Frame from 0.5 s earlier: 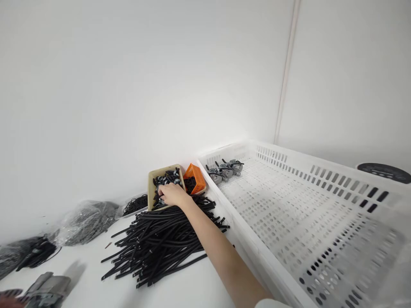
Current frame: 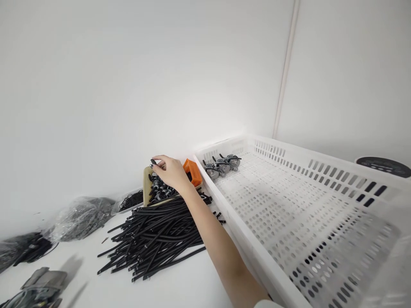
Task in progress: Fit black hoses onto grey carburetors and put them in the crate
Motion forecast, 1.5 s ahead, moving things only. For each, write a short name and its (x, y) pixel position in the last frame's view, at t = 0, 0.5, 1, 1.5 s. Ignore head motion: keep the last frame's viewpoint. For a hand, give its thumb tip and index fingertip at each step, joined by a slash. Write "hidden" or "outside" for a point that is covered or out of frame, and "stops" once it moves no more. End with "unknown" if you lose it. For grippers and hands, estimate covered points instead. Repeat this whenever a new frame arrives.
grey carburetor with brass throttle plate: (40, 290) (41, 296) outside outside
short black hose piece: (154, 163) (141, 170) (128, 187) (105, 208)
right hand: (153, 166)/(150, 161) (141, 175)/(136, 168) (133, 191)/(125, 186) (111, 212)/(100, 207)

